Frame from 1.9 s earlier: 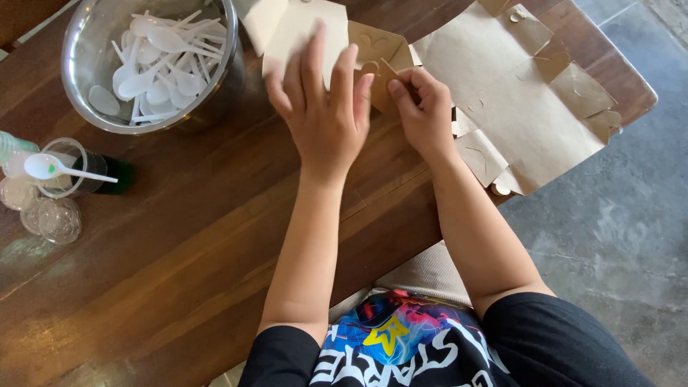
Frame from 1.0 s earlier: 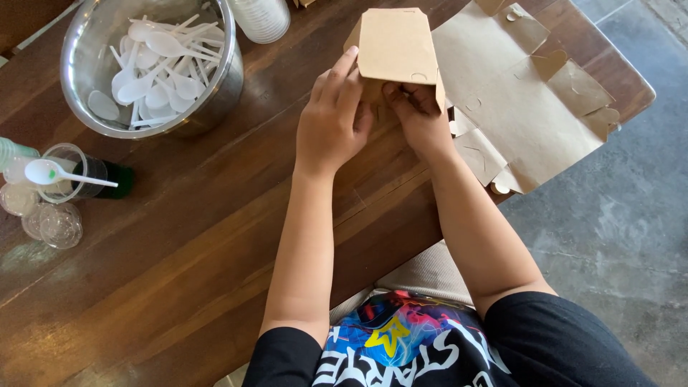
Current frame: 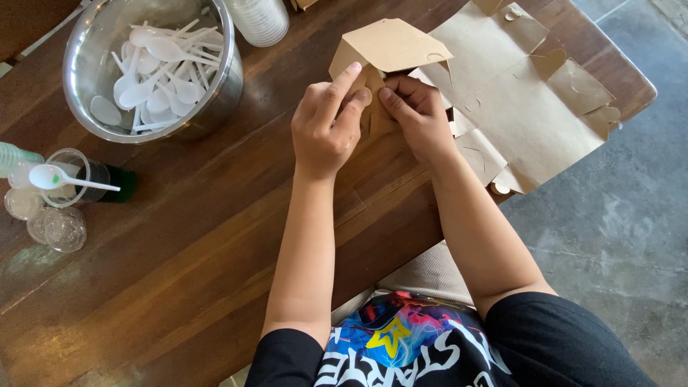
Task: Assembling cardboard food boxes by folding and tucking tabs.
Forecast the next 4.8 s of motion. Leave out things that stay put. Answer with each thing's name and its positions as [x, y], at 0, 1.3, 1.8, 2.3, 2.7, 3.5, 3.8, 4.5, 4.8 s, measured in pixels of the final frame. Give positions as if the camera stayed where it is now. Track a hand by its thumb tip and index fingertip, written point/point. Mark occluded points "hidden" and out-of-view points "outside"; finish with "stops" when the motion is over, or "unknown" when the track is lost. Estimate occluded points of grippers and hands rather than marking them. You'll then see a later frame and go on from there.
partly folded brown cardboard food box: [387, 70] [391, 68] [393, 69] [392, 69] [390, 68] [385, 69] [305, 109] [258, 202] [258, 195]
left hand: [360, 87]/[360, 95] [351, 88]/[355, 105] [360, 90]/[355, 58] [361, 89]/[364, 63] [370, 93]/[366, 61] [365, 91]/[361, 64] [264, 107]/[278, 144] [186, 193]/[141, 171] [333, 231]/[287, 187]
right hand: [382, 90]/[373, 93] [382, 88]/[375, 99] [387, 90]/[376, 87] [386, 90]/[375, 83] [388, 89]/[379, 80] [387, 108]/[377, 113] [297, 198]/[283, 141] [311, 190]/[304, 167] [329, 195]/[321, 159]

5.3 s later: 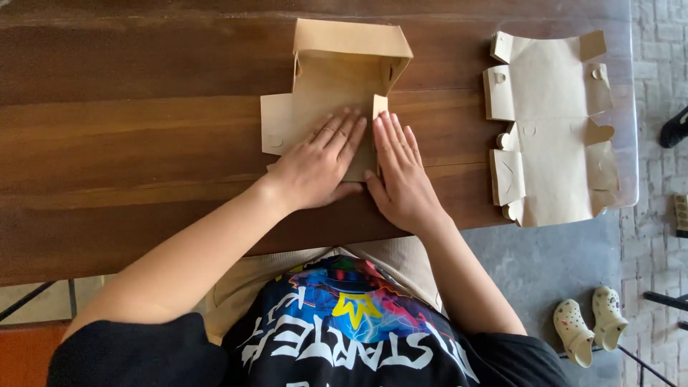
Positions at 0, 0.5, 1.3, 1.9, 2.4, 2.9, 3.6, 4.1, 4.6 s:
left hand: [358, 192]/[364, 124] [366, 188]/[374, 119] [372, 171]/[373, 112] [371, 170]/[374, 114] [369, 169]/[372, 111] [374, 169]/[373, 110] [373, 169]/[373, 111] [368, 169]/[378, 135] [372, 174]/[376, 143]
right hand: [366, 171]/[375, 121] [369, 214]/[373, 169] [383, 204]/[383, 168] [377, 170]/[382, 132] [381, 147]/[386, 104] [377, 209]/[381, 171] [377, 205]/[382, 165] [378, 142]/[387, 101] [362, 197]/[384, 151]

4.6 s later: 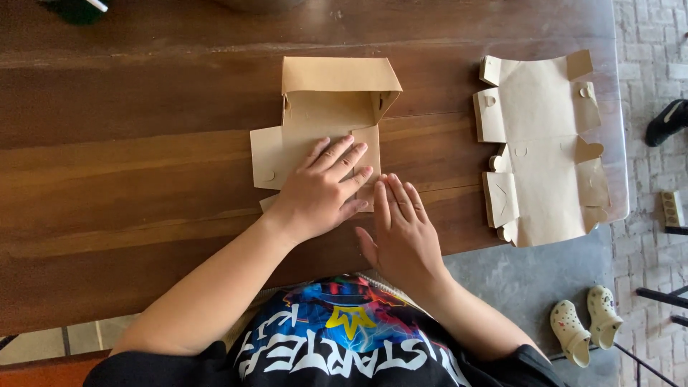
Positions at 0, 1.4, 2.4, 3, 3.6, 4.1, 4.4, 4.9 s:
right hand: [357, 230]/[377, 184] [350, 205]/[373, 147] [359, 232]/[373, 188] [366, 188]/[374, 137] [363, 211]/[375, 167] [365, 233]/[372, 189] [366, 212]/[373, 171] [367, 234]/[374, 192]

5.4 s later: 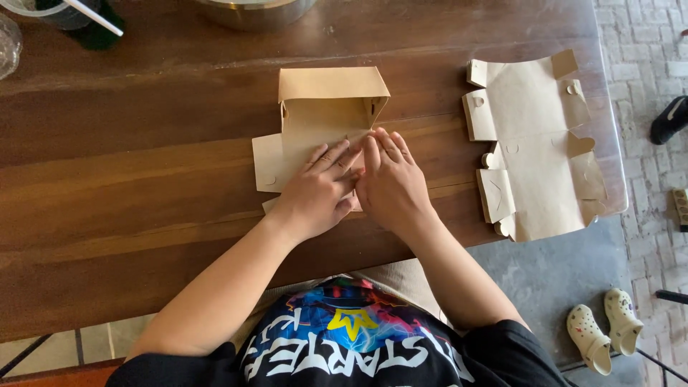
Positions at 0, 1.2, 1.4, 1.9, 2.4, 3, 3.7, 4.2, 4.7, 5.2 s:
right hand: [363, 176]/[368, 138] [363, 227]/[368, 188] [363, 187]/[367, 145] [367, 229]/[371, 193] [363, 192]/[368, 151] [364, 182]/[370, 137] [366, 186]/[371, 141] [367, 237]/[370, 191] [364, 221]/[368, 172] [365, 190]/[370, 145]

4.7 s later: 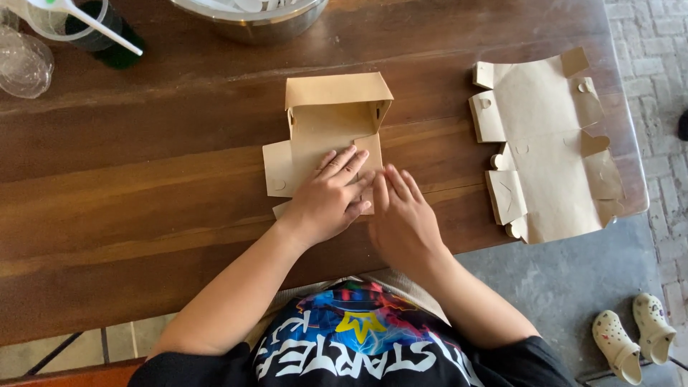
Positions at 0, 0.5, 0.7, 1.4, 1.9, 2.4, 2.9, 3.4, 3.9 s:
left hand: [367, 206]/[372, 179] [363, 204]/[370, 181] [366, 204]/[370, 179] [361, 206]/[369, 181] [368, 205]/[372, 179] [367, 204]/[372, 177] [360, 208]/[367, 180] [276, 210]/[230, 177] [268, 200]/[244, 172]
right hand: [372, 223]/[374, 174] [372, 192]/[376, 147] [377, 213]/[379, 166] [372, 200]/[375, 152] [374, 207]/[377, 165] [380, 248]/[379, 203] [367, 183]/[375, 141] [362, 190]/[374, 150] [362, 191]/[375, 150]

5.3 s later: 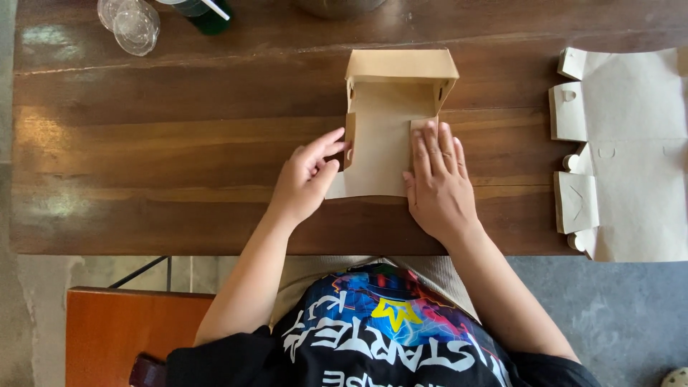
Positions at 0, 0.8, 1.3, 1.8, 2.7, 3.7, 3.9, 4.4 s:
left hand: [335, 167]/[343, 131] [313, 173]/[320, 137] [353, 187]/[351, 143] [353, 162]/[349, 126] [376, 220]/[354, 166] [392, 269]/[356, 190] [396, 214]/[356, 137] [392, 278]/[356, 194]
right hand: [405, 173]/[417, 133] [358, 184]/[354, 129] [362, 178]/[354, 130] [358, 181]/[358, 126] stops

